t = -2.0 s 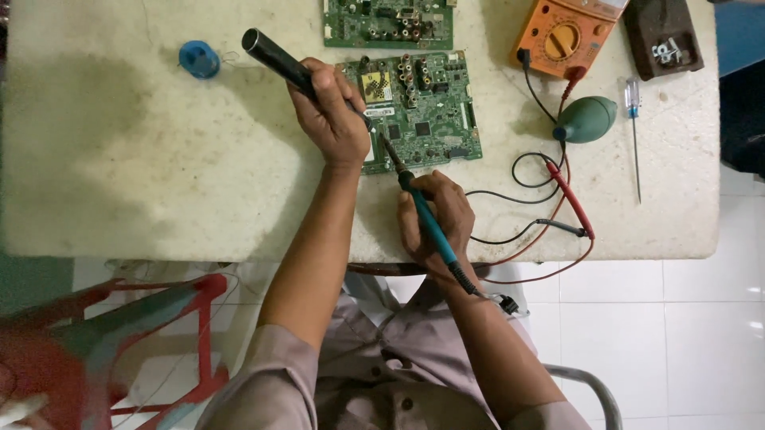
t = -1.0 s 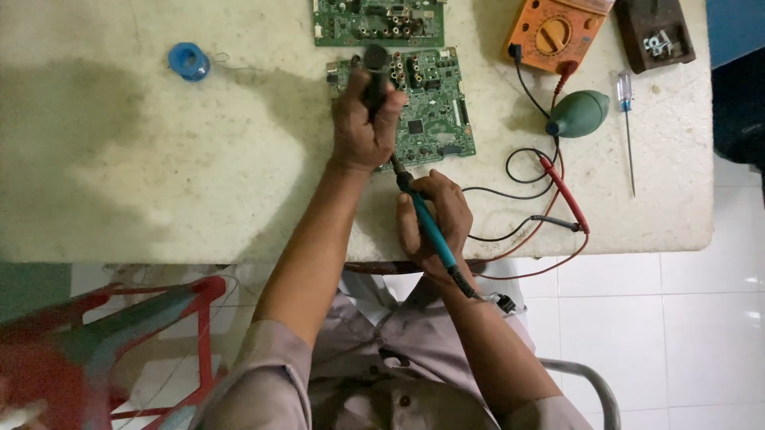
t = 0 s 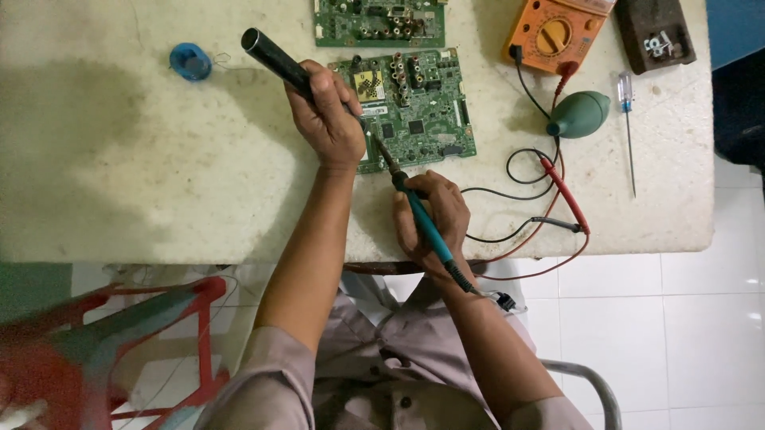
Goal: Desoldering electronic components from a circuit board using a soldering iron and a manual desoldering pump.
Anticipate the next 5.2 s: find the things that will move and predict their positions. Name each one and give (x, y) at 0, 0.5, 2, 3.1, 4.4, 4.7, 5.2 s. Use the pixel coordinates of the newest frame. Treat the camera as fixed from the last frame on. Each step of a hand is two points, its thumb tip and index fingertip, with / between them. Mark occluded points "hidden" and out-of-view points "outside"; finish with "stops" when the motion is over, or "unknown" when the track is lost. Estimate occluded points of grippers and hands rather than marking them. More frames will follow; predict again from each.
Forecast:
black desoldering pump: (299, 79) (304, 79) (302, 81) (288, 79) (322, 83) (330, 83) (285, 83)
left hand: (323, 79)/(334, 83) (330, 80)/(339, 80) (327, 80)/(336, 85) (312, 81)/(324, 82) (348, 82)/(352, 87) (354, 85)/(357, 79) (309, 82)/(321, 85)

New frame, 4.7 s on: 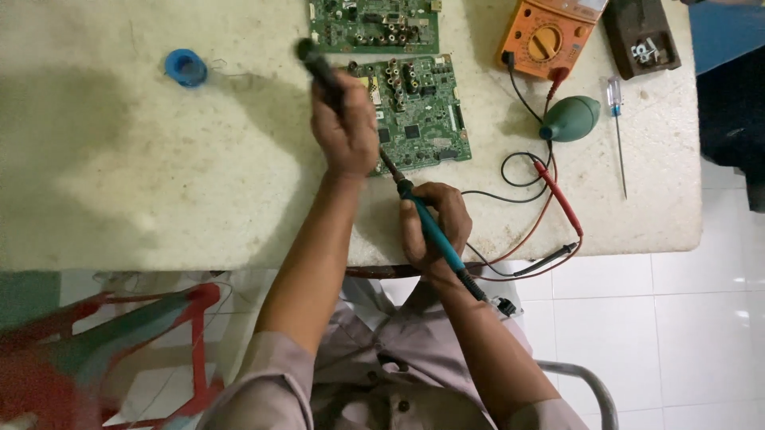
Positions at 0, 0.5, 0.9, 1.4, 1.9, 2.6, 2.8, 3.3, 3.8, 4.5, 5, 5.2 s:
black desoldering pump: (331, 90) (287, 90) (299, 89) (392, 105) (297, 89) (300, 87) (305, 87) (335, 94) (300, 90) (307, 87) (287, 91) (282, 91)
left hand: (355, 92)/(358, 86) (311, 88)/(322, 91) (322, 89)/(332, 89) (412, 111)/(405, 101) (322, 93)/(334, 93) (323, 88)/(334, 88) (330, 87)/(341, 86) (359, 98)/(366, 96) (325, 90)/(334, 89) (332, 89)/(341, 83) (307, 91)/(323, 84) (303, 90)/(313, 86)

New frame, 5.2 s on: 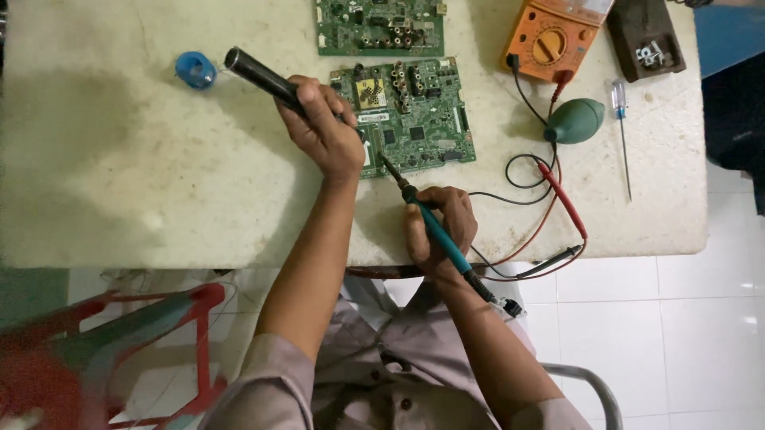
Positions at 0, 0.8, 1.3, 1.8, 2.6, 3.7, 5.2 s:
black desoldering pump: (288, 93) (312, 90) (349, 103) (296, 92) (308, 91) stops
left hand: (309, 92)/(319, 88) (334, 91)/(344, 92) (374, 104)/(380, 96) (314, 91)/(333, 90) (330, 91)/(347, 91) (326, 92)/(342, 98) (329, 92)/(347, 92)
right hand: (412, 208)/(420, 203) (412, 209)/(420, 201) (428, 206)/(434, 199) (414, 209)/(423, 201) stops

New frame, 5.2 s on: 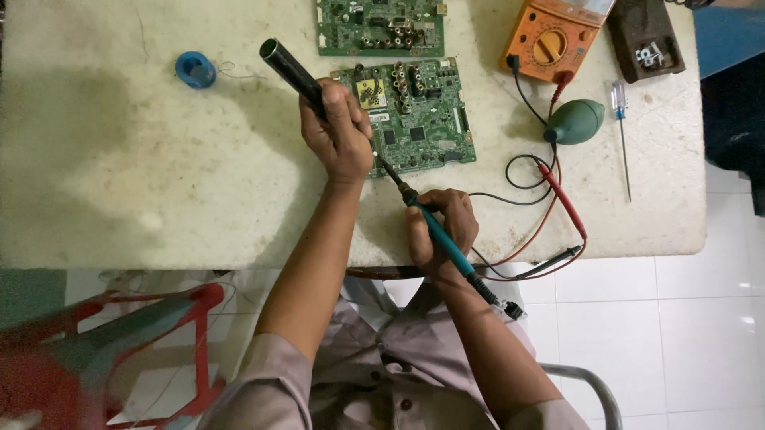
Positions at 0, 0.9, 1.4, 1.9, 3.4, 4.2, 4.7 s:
black desoldering pump: (312, 93) (307, 104) (310, 97) (323, 95) (331, 98) (314, 104) (329, 100)
left hand: (329, 92)/(347, 93) (326, 101)/(342, 99) (329, 97)/(345, 97) (340, 97)/(356, 98) (351, 101)/(364, 102) (330, 101)/(348, 107) (347, 101)/(365, 111)

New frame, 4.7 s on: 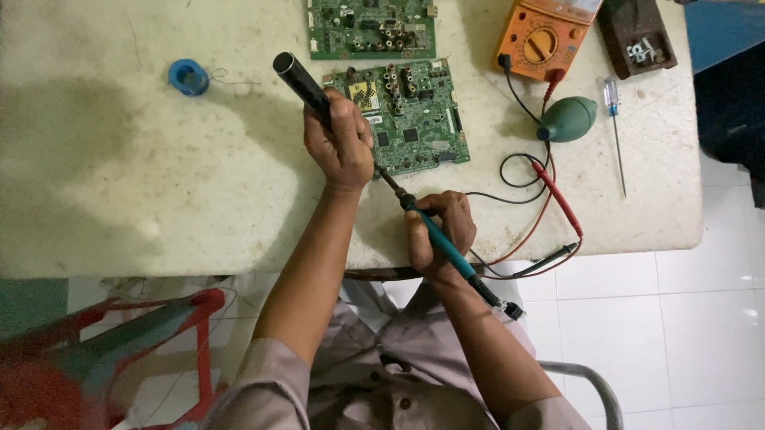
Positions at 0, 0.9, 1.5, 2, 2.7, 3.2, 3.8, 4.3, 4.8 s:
black desoldering pump: (319, 104) (308, 107) (333, 113) (284, 106) (290, 101) (293, 98) (300, 89) (326, 88) (302, 91)
teal soldering iron: (439, 236) (439, 238) (441, 234) (423, 220) stops
left hand: (337, 104)/(355, 114) (323, 105)/(340, 110) (354, 110)/(369, 124) (298, 100)/(318, 106) (304, 97)/(321, 102) (307, 94)/(326, 99) (319, 87)/(331, 85) (350, 85)/(356, 94) (323, 88)/(334, 94)
right hand: (414, 213)/(418, 208) (415, 215)/(420, 209) (421, 209)/(427, 201) (400, 196)/(403, 189) (394, 199)/(401, 187) (393, 199)/(398, 189) (393, 200)/(403, 188) stops

